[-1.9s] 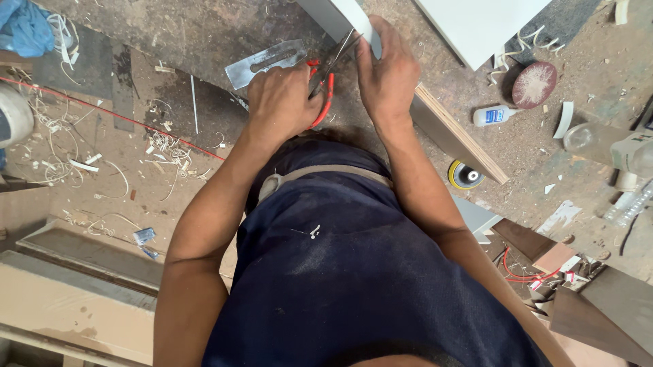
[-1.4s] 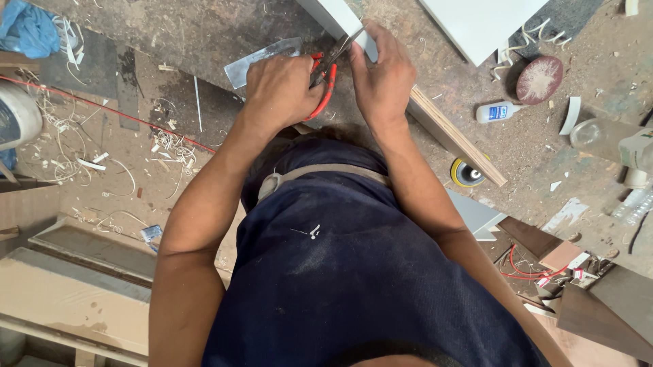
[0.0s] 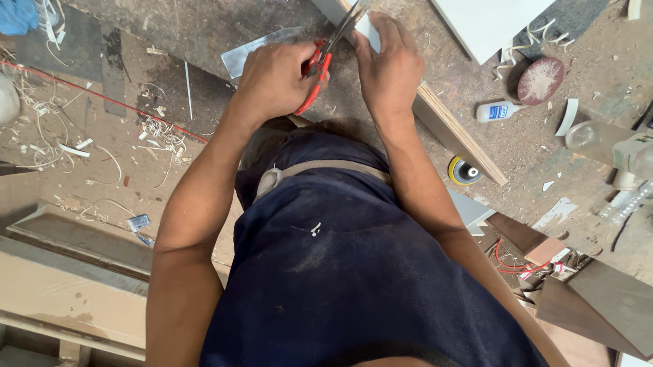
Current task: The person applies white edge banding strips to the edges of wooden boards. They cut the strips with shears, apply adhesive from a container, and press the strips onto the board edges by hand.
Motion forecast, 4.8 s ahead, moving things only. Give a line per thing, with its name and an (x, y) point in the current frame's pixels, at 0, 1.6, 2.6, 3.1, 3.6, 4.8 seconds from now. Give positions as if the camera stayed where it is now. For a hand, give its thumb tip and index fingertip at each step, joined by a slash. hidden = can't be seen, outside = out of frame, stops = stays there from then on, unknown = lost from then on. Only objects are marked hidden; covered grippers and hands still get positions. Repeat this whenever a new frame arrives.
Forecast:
red-handled shears: (325, 53) hidden outside outside outside (163, 3)
white notched plywood board: (420, 104) (422, 109) (365, 14) (361, 8) (370, 12) outside
white edge banding strip: (359, 20) outside outside outside outside (171, 62)
right hand: (356, 36)/(376, 20) (379, 32)/(391, 26) (380, 3)/outside (382, 14)/(389, 8) (410, 10)/(414, 14) outside

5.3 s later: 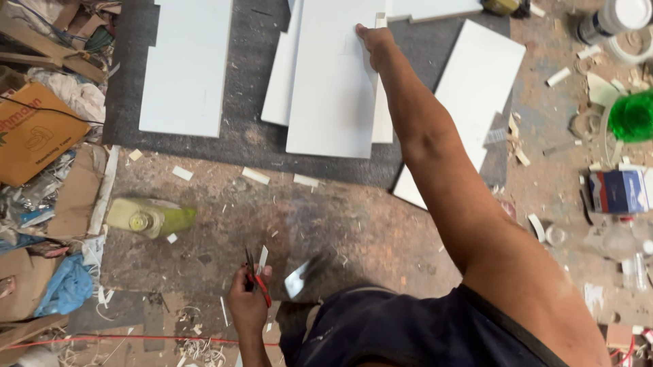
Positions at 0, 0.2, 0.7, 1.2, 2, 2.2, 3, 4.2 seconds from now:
red-handled shears: (254, 275) (247, 267) (300, 225) (228, 218) (253, 250) stops
white notched plywood board: (335, 66) (332, 54) (301, 75) (301, 75) (301, 75) (301, 75) (301, 75) hidden
white notched plywood board: (187, 61) (187, 61) (187, 61) (187, 61) (163, 27) (162, 19) (304, 201) (360, 253)
white edge banding strip: (260, 267) (257, 253) (307, 201) (368, 152) (213, 101) (203, 87) (363, 181) (554, 267)
left hand: (267, 267)/(258, 266) (262, 261)/(253, 260) (311, 213)/(310, 208) (238, 213)/(228, 205) (158, 83)/(138, 92) (157, 77)/(128, 83) (174, 165)/(194, 139) (275, 225)/(295, 227)
right hand: (356, 22)/(367, 37) (372, 13)/(376, 26) (317, 261)/(306, 238) (358, 184)/(346, 172) (206, 112)/(199, 114) (201, 96)/(191, 97) (351, 238)/(345, 228) (507, 252)/(494, 264)

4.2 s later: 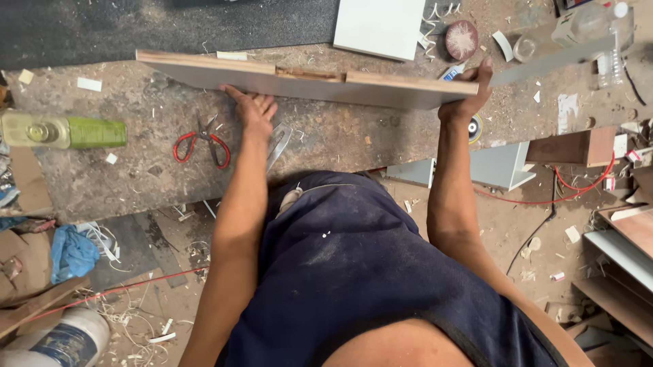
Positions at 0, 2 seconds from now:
white notched plywood board: (309, 85) (282, 65)
white edge banding strip: (546, 63) (329, 46)
left hand: (221, 87)/(251, 90) (306, 74)/(301, 59)
right hand: (492, 60)/(475, 80) (364, 61)/(387, 55)

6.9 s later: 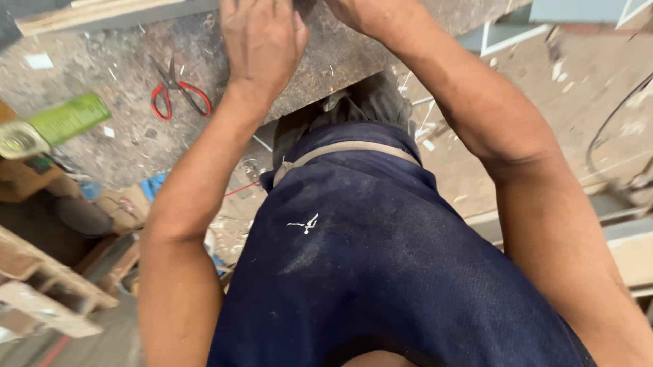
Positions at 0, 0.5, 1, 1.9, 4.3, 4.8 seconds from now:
red-handled shears: (174, 89) (174, 89) (174, 89) (186, 95) hidden hidden

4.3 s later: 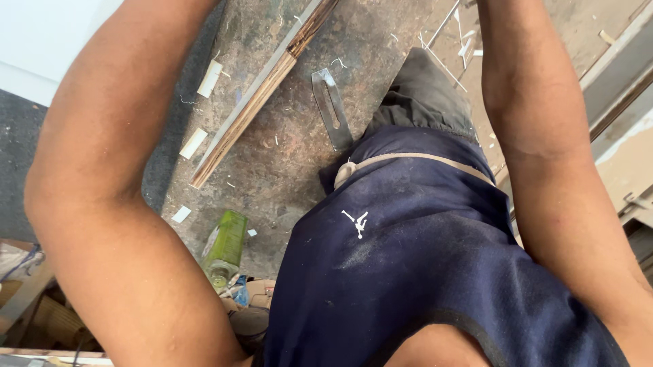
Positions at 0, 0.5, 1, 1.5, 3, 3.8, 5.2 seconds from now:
red-handled shears: hidden hidden hidden (303, 124) (309, 139) (356, 90) (352, 68)
white notched plywood board: hidden hidden (279, 44) (298, 51) (308, 138) stops

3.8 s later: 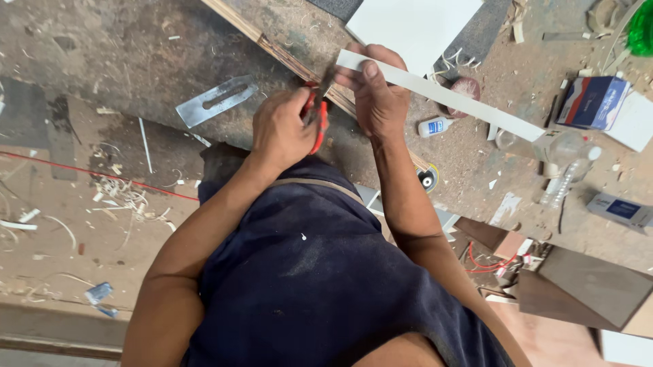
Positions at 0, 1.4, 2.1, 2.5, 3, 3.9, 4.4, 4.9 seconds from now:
red-handled shears: (319, 100) (328, 91) (331, 93) (288, 118) (217, 114) (245, 118) stops
white notched plywood board: (286, 56) (286, 56) (286, 56) (286, 56) (286, 56) (398, 120) hidden hidden
white edge banding strip: (441, 95) (432, 89) (431, 90) (438, 85) (456, 75) (282, 38) (188, 13) (225, 14)
left hand: (324, 113)/(309, 106) (324, 108)/(312, 96) (326, 110)/(313, 98) (297, 102)/(289, 100) (224, 101)/(211, 102) (293, 40)/(288, 40) (298, 40)/(288, 47) (301, 37)/(289, 44)
right hand: (371, 67)/(372, 47) (375, 62)/(375, 51) (375, 63)/(373, 54) (378, 59)/(383, 40) (355, 66)/(367, 58) (326, 86)/(339, 60) unknown

